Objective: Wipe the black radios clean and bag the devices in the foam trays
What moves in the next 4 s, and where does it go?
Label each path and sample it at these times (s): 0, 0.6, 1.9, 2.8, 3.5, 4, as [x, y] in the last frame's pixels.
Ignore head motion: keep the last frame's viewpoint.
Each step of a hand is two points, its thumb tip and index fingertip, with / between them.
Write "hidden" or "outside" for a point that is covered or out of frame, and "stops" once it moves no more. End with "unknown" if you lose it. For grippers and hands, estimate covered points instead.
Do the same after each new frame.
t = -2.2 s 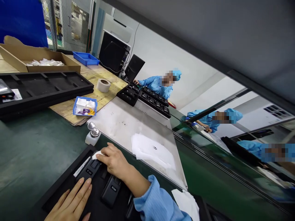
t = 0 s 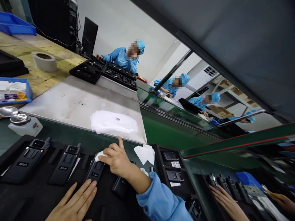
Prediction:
small white wipe: [100, 157] [101, 158] [127, 163] [125, 181] [91, 177] [61, 173]
left hand: [87, 208]/[98, 191] [86, 206]/[98, 191] outside/[124, 206] outside/[122, 206] outside/[93, 200] [51, 215]/[58, 193]
right hand: [105, 158]/[98, 159] [106, 159]/[98, 160] [133, 167]/[127, 165] [131, 192]/[124, 181] [100, 185]/[89, 180] [65, 178]/[55, 172]

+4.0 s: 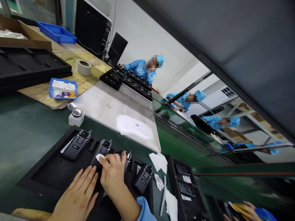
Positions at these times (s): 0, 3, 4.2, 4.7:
black handheld radio: [77, 145] [78, 143] [66, 150] [67, 155]
small white wipe: [100, 158] [164, 183] hidden hidden
left hand: [93, 188]/[99, 173] [81, 158]/[73, 141] [59, 152]/[66, 152] [65, 183]/[61, 163]
right hand: [103, 163]/[96, 157] [165, 191]/[161, 182] unknown

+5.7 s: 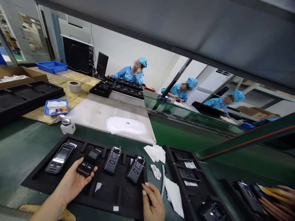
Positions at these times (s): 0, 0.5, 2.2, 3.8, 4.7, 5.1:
black handheld radio: [112, 160] [112, 160] hidden [110, 169] stops
black handheld radio: [136, 169] [136, 169] [136, 169] [136, 176] stops
crumpled white wipe: [155, 171] [155, 171] [155, 171] [156, 169] [133, 164] [139, 179]
right hand: [145, 192]/[142, 186] [146, 191]/[142, 184] [149, 192]/[145, 184] [161, 175]/[160, 167] [136, 172]/[132, 169] [145, 178]/[137, 175]

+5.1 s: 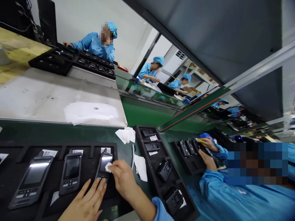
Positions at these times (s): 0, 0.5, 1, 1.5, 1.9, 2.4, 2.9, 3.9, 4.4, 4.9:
crumpled white wipe: [108, 167] [98, 173] [102, 154] [98, 174] [106, 164] [105, 166] [59, 184] [58, 179] [68, 184] [17, 192]
left hand: [104, 206]/[107, 187] [104, 206]/[105, 189] [104, 204]/[106, 186] [103, 206]/[106, 188] [102, 206]/[106, 188] [103, 207]/[105, 188] [72, 216]/[73, 195] [64, 213]/[74, 195] [64, 213]/[74, 195] outside/[30, 206]
right hand: [112, 168]/[104, 167] [103, 169]/[98, 168] [108, 163]/[101, 162] [103, 173]/[96, 175] [110, 163]/[103, 164] [113, 170]/[104, 170] [66, 177]/[57, 179] [67, 172]/[61, 172] [80, 179]/[66, 185] [27, 184]/[15, 188]

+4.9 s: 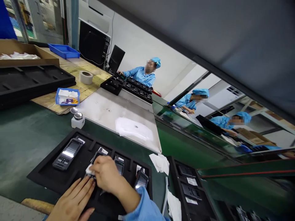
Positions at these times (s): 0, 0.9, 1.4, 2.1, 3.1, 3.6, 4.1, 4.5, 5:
crumpled white wipe: [90, 170] [87, 172] [100, 152] [99, 157] [72, 143] [72, 142] [68, 145] [76, 145] [74, 141]
left hand: [89, 200]/[96, 185] [91, 201]/[97, 185] [91, 200]/[97, 184] [81, 195]/[89, 182] [66, 179]/[67, 166] [67, 180]/[65, 163] [66, 179]/[68, 164] stops
right hand: [94, 168]/[88, 166] [94, 171]/[88, 170] [102, 158]/[97, 157] [105, 159]/[96, 159] [79, 144]/[73, 142] [77, 142]/[72, 140] [70, 148]/[65, 148] [79, 151]/[72, 150] [74, 149]/[70, 148]

